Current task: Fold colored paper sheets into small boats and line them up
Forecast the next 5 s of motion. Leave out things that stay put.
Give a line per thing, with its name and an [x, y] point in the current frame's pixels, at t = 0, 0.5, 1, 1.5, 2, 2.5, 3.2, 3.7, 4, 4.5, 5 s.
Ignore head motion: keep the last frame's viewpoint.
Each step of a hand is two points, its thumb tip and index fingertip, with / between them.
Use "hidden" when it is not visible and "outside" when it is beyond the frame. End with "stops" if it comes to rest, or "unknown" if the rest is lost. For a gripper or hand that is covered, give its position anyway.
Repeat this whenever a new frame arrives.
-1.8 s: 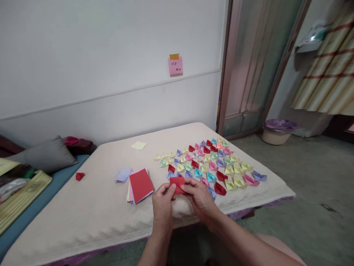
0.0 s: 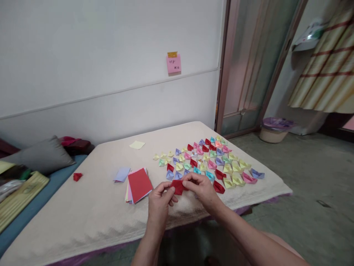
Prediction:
red folded paper boat: [177, 187] [176, 184] [179, 185] [177, 185] [178, 188] [175, 184] [176, 185] [180, 187] [172, 181] [176, 182] [176, 188]
left hand: [175, 186]/[175, 184] [171, 193]/[177, 185] [175, 198]/[181, 187] [173, 189]/[170, 183] [172, 190]/[174, 188] [174, 189]/[167, 184] [172, 185]/[166, 179] [178, 191]/[180, 191] [170, 184]/[167, 186] [174, 185]/[172, 183] [172, 184]/[171, 181]
right hand: [184, 182]/[185, 184] [186, 176]/[187, 177] [185, 181]/[186, 176] [185, 184]/[183, 177] [186, 184]/[182, 182] [185, 185]/[185, 184] [184, 183]/[187, 179] [184, 181]/[188, 181] [187, 174]/[188, 178] [182, 184]/[182, 182] [180, 185]/[181, 185]

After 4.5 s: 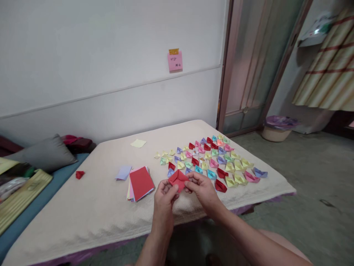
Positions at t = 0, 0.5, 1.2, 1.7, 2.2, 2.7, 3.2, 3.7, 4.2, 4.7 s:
red folded paper boat: [178, 180] [178, 187] [177, 189] [176, 190] [176, 189] [179, 187] [180, 187] [178, 186] [178, 189] [179, 190]
left hand: [176, 183]/[174, 182] [174, 182]/[173, 180] [170, 188]/[173, 182] [172, 186]/[172, 186] [173, 186]/[175, 184] [177, 185]/[177, 183] [174, 190]/[176, 189] [175, 189]/[167, 179] [182, 191]/[181, 189] [172, 186]/[177, 189]
right hand: [184, 182]/[184, 180] [182, 183]/[183, 184] [181, 188]/[180, 188] [183, 187]/[181, 188] [182, 187]/[181, 188] [183, 183]/[184, 183] [188, 184]/[184, 187] [190, 187]/[186, 183] [183, 187]/[183, 191] [186, 183]/[189, 189]

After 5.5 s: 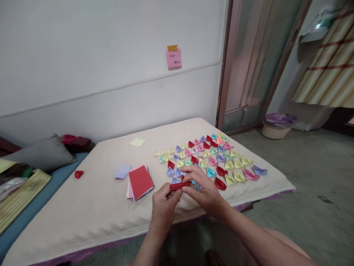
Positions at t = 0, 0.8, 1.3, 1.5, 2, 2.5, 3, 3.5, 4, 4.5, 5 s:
left hand: [181, 189]/[181, 193] [176, 186]/[178, 188] [178, 188]/[178, 187] [177, 187]/[175, 187] [179, 189]/[177, 182] [180, 191]/[178, 183] [182, 193]/[180, 183] [179, 190]/[183, 186] [174, 187]/[178, 184] [172, 186]/[176, 189] [173, 187]/[176, 191]
right hand: [185, 187]/[184, 185] [185, 185]/[187, 190] [183, 186]/[185, 191] [184, 185]/[183, 186] [185, 182]/[183, 182] [184, 182]/[183, 184] [185, 182]/[184, 183] [184, 182]/[182, 183] [184, 181]/[184, 181] [181, 187]/[178, 180] [181, 189]/[181, 180]

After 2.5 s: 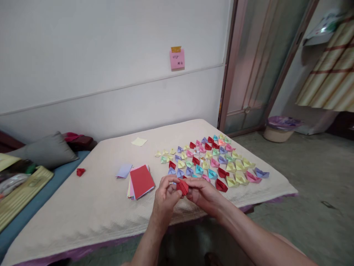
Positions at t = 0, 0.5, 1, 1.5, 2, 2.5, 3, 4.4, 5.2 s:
red folded paper boat: [183, 188] [182, 186] [182, 188] [182, 184] [179, 184] [180, 183] [183, 183] [181, 195] [181, 198]
left hand: [182, 191]/[180, 183] [184, 193]/[182, 182] [181, 189]/[185, 186] [176, 187]/[179, 184] [174, 185]/[177, 188] [174, 187]/[178, 191] [178, 186]/[184, 189] [181, 188]/[176, 181] [178, 191]/[179, 183]
right hand: [186, 182]/[185, 184] [186, 182]/[186, 183] [185, 182]/[184, 183] [186, 181]/[186, 181] [182, 187]/[180, 180] [183, 189]/[183, 180] [185, 186]/[185, 178] [181, 191]/[181, 182] [185, 191]/[179, 184]

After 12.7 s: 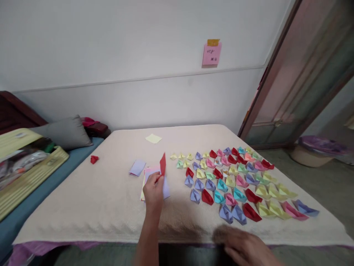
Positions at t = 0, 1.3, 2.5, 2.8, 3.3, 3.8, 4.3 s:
flat red paper sheet: [163, 165] [203, 179] [202, 183] [197, 181] stops
left hand: [161, 177]/[163, 178] [194, 183]/[195, 190] [198, 189]/[197, 187] [196, 188]/[193, 183] [196, 188]/[189, 178] [192, 184]/[188, 180] [195, 187]/[193, 191]
right hand: [216, 236]/[219, 247] [211, 181]/[214, 191] [211, 182]/[210, 172] [211, 185]/[212, 171] [210, 186]/[210, 171] [208, 190]/[205, 176] [210, 188]/[206, 173]

